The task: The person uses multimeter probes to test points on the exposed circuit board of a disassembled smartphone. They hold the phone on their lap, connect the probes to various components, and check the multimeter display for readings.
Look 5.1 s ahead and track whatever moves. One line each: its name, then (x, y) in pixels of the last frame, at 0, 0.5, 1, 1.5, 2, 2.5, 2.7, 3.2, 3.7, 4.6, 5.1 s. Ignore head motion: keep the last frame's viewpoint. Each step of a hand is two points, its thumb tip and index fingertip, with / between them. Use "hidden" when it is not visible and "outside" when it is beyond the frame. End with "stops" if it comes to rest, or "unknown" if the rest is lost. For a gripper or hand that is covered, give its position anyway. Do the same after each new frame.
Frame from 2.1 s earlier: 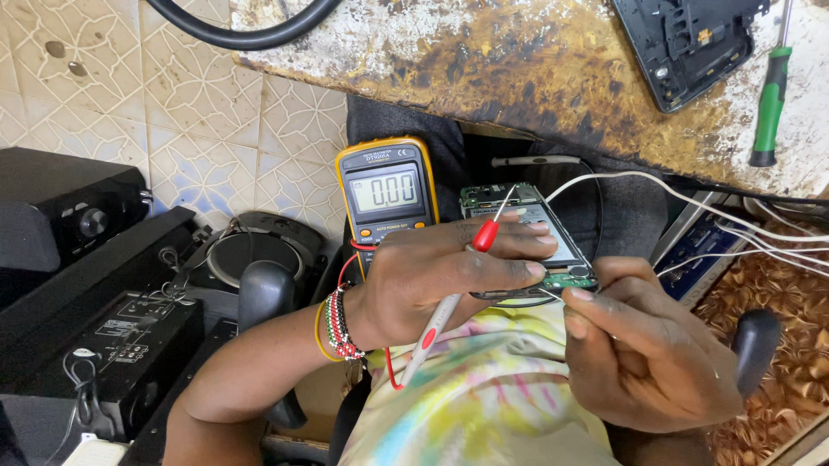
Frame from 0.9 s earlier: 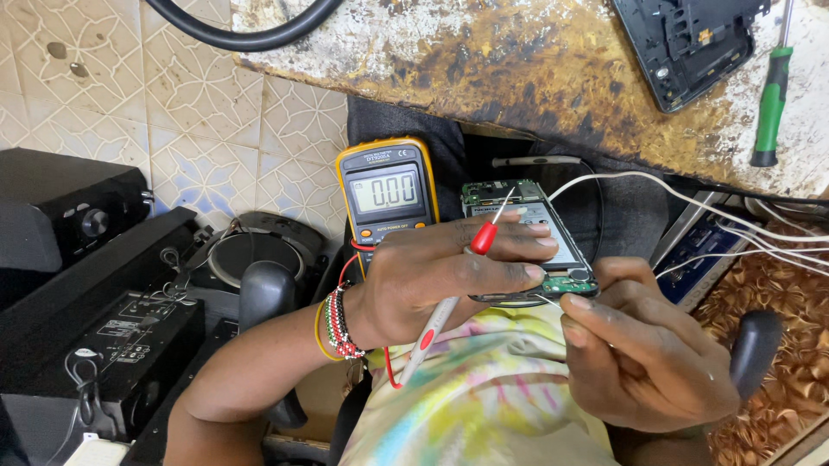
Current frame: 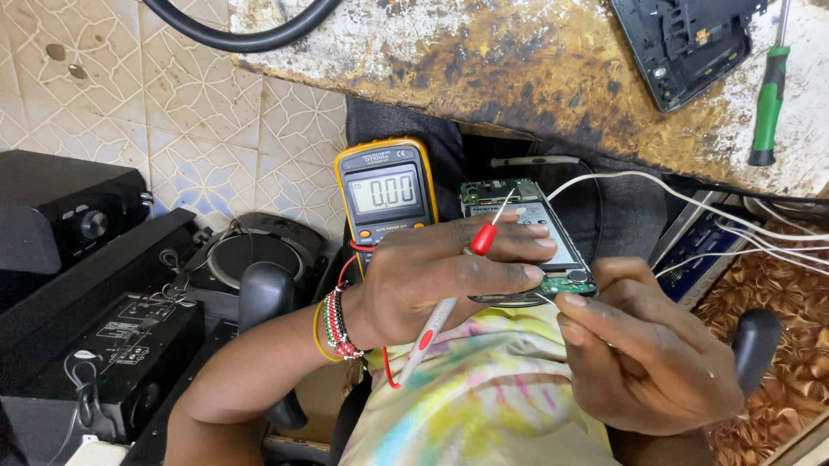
disassembled Nokia smartphone: (531, 236) (535, 239) (534, 242) (539, 250) (535, 267) (531, 264) (532, 263) (535, 256) (537, 344) (576, 103) (600, 127)
red-tipped multimeter probe: (447, 304) (448, 307) (446, 310) (446, 312) (432, 318) (435, 313) (436, 312) (445, 328) (490, 444) (433, 233) (386, 228)
thin white antenna wire: (549, 302) (558, 310) (551, 321) (568, 330) (562, 359) (558, 338) (558, 335) (588, 109) (539, 73) hidden hidden
left hand: (493, 292)/(530, 279) (494, 310)/(533, 286) (488, 318)/(533, 293) (484, 324)/(533, 299) (475, 336)/(524, 319) (454, 329)/(528, 307) (466, 326)/(526, 304) (486, 341)/(535, 308) (509, 458)/(568, 445) (519, 295)/(508, 174) (438, 184)/(494, 173)
right hand: (571, 320)/(573, 297) (583, 336)/(584, 307) (566, 339)/(569, 323) (593, 357)/(594, 335) (581, 369)/(590, 354) (579, 355)/(588, 338) (580, 354)/(590, 332) (584, 112)/(583, 92) (553, 79)/(542, 55) (597, 178)/(569, 150) (627, 202)/(595, 166)

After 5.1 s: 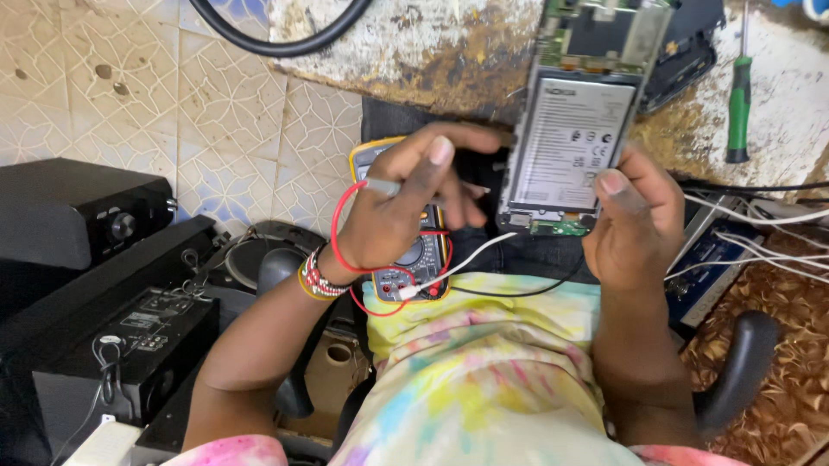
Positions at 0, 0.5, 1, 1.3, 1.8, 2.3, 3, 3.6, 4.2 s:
disassembled Nokia smartphone: (583, 114) (446, 108) (430, 105) (418, 98) (424, 98) (424, 100) (416, 96) (416, 73) (428, 75)
red-tipped multimeter probe: (395, 192) (370, 152) (363, 142) (372, 147) (384, 155) (390, 160) (389, 162) (395, 155) (401, 157)
white charging cable: (473, 256) (473, 256) (558, 202) (579, 199) (589, 209) (585, 207) (593, 205) (555, 247) (578, 244)
thin white antenna wire: hidden (544, 85) (544, 85) (544, 85) (544, 85) (544, 85) (544, 85) (541, 74) (680, 3)
left hand: (439, 148)/(489, 148) (424, 124)/(452, 114) (404, 104)/(426, 96) (423, 119)/(424, 105) (469, 165)/(420, 128) (472, 168)/(432, 128) (477, 166)/(464, 152) (480, 157)/(455, 120) (485, 164)/(452, 120)
right hand: (606, 176)/(581, 150) (480, 252)/(491, 194) (542, 272)/(514, 253) (536, 216)/(529, 176) (503, 212)/(497, 198) (493, 207)/(489, 194) (486, 200)/(475, 188) (570, 74)/(580, 70) (709, 26)/(708, 14)

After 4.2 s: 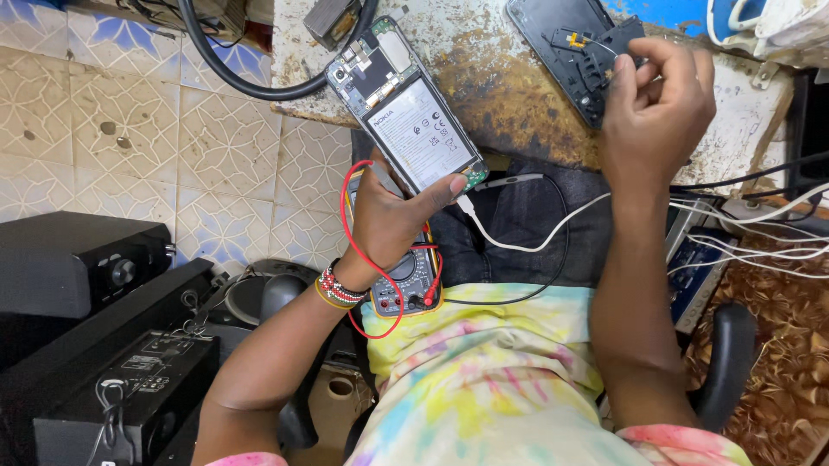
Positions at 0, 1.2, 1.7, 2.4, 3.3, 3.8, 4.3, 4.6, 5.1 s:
disassembled Nokia smartphone: (407, 113) (404, 110) (423, 113) (473, 76) (481, 76) stops
red-tipped multimeter probe: (389, 181) (388, 183) (399, 185) (388, 170) stops
white charging cable: (544, 243) (567, 224) (571, 221) (612, 191) (540, 180) (541, 187) stops
thin white antenna wire: (602, 48) (614, 62) stops
left hand: (460, 182)/(430, 148) (427, 160)/(442, 140) (439, 163)/(444, 125) (422, 146)/(432, 107) (414, 142)/(435, 111) (411, 139)/(437, 114) stops
right hand: (628, 64)/(625, 54) (434, 203)/(441, 159) (473, 182)/(464, 140) (540, 132)/(526, 110) (537, 119)/(526, 103) stops

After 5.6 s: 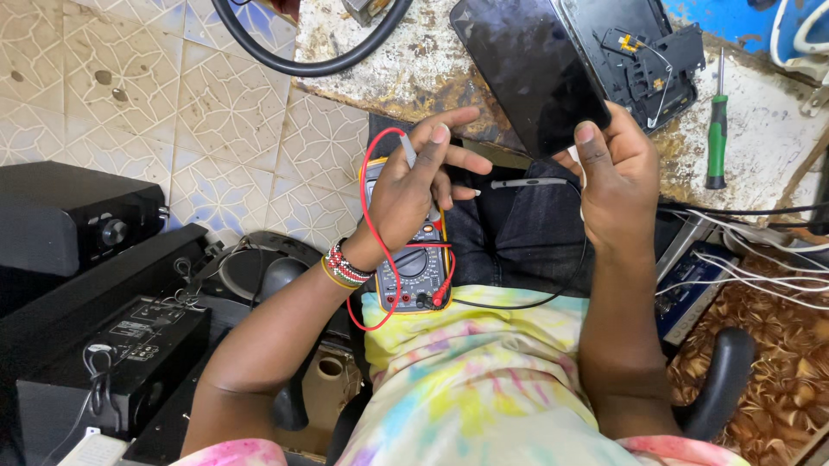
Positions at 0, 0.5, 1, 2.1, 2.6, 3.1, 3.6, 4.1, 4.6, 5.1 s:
disassembled Nokia smartphone: (528, 70) (511, 80) (512, 79) (551, 71) (509, 91) (519, 87) (519, 87) (509, 69) (495, 74) (490, 71)
red-tipped multimeter probe: (413, 158) (418, 171) (416, 172) (426, 169) (426, 164) (417, 145) (387, 142) (431, 118) (439, 108) (437, 96)
black-tipped multimeter probe: (528, 183) (528, 183) (528, 183) (528, 183) (528, 183) (570, 218) (619, 258) (633, 167) (547, 65) (511, 62)
white charging cable: (582, 201) (582, 196) (583, 197) (675, 223) (560, 210) stops
left hand: (440, 129)/(474, 110) (437, 128)/(463, 93) (438, 130)/(460, 92) (365, 113)/(470, 106) (377, 108)/(459, 152) (458, 144)/(478, 117) (425, 124)/(438, 82) (456, 86)/(466, 65) (458, 82)/(474, 58) (449, 74)/(466, 55)
right hand: (585, 125)/(575, 106) (579, 136)/(566, 117) (582, 137)/(566, 118) (590, 153)/(590, 112) (522, 190)/(519, 169) (496, 206)/(490, 193) (626, 265)/(578, 247) (601, 153)/(588, 133) (519, 41)/(519, 32) (513, 52)/(494, 23)

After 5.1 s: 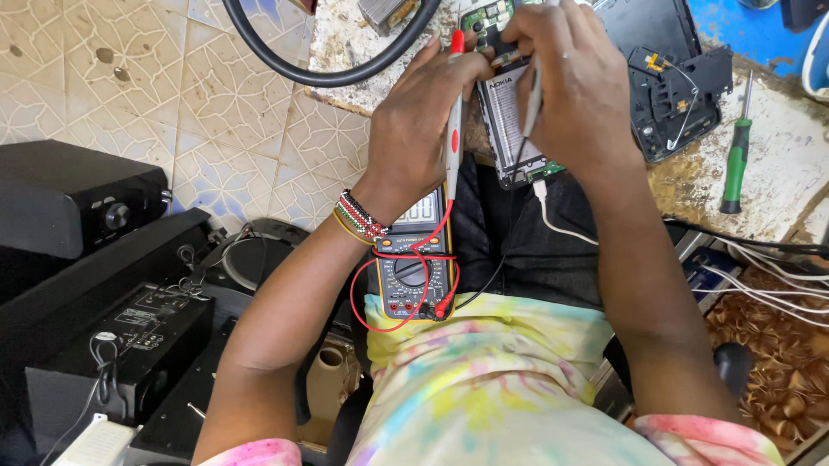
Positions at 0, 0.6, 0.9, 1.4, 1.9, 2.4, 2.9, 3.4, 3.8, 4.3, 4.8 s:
red-tipped multimeter probe: (455, 116) (453, 118) (452, 118) (460, 108) (467, 109) (457, 114) (434, 96) (441, 95) stops
black-tipped multimeter probe: (535, 88) (552, 91) (542, 98) (557, 84) (515, 71) (565, 82) (559, 89) (562, 94) (558, 92) (568, 99) (570, 100)
left hand: (469, 96)/(488, 75) (475, 103)/(488, 73) (467, 101)/(485, 61) (483, 99)/(489, 53) (475, 90)/(495, 55) (484, 73)/(482, 16) (480, 79)/(490, 51) (489, 82)/(498, 59) (488, 78)/(495, 53) (488, 75)/(496, 53) (492, 81)/(501, 62)
right hand: (535, 69)/(517, 39) (538, 53)/(518, 51) (529, 56)/(514, 56) (540, 43)/(518, 49) (498, 51)/(494, 35) (542, 61)/(532, 46) (530, 77)/(521, 50) (536, 74)/(522, 64) (541, 75)/(520, 53) (543, 75)/(525, 65) (546, 74)/(526, 69)

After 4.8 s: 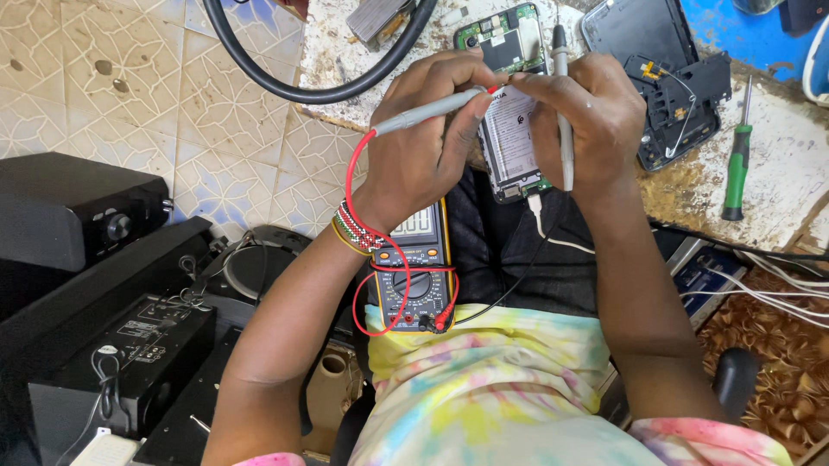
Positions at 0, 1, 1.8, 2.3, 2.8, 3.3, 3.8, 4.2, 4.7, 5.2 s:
red-tipped multimeter probe: (431, 110) (439, 110) (437, 113) (437, 113) (436, 113) (437, 114) (436, 114) (435, 114) (436, 114) (415, 95)
black-tipped multimeter probe: (563, 114) (581, 116) (623, 135) (619, 135) (618, 135) (619, 135) (619, 134) (618, 136) (618, 136) (593, 151)
left hand: (482, 98)/(492, 76) (487, 96)/(492, 82) (488, 97)/(493, 84) (487, 97)/(492, 85) (484, 98)/(489, 90) (484, 101)/(488, 88) (486, 101)/(489, 88) (487, 100)/(492, 88) (488, 98)/(492, 88) (467, 84)/(479, 67)
right hand: (540, 84)/(520, 80) (560, 83)/(541, 54) (553, 83)/(534, 81) (549, 85)/(531, 79) (545, 82)/(530, 81) (545, 80)/(530, 79) (546, 77)/(529, 79) (546, 85)/(530, 81) (547, 83)/(530, 80) (546, 115)/(538, 65)

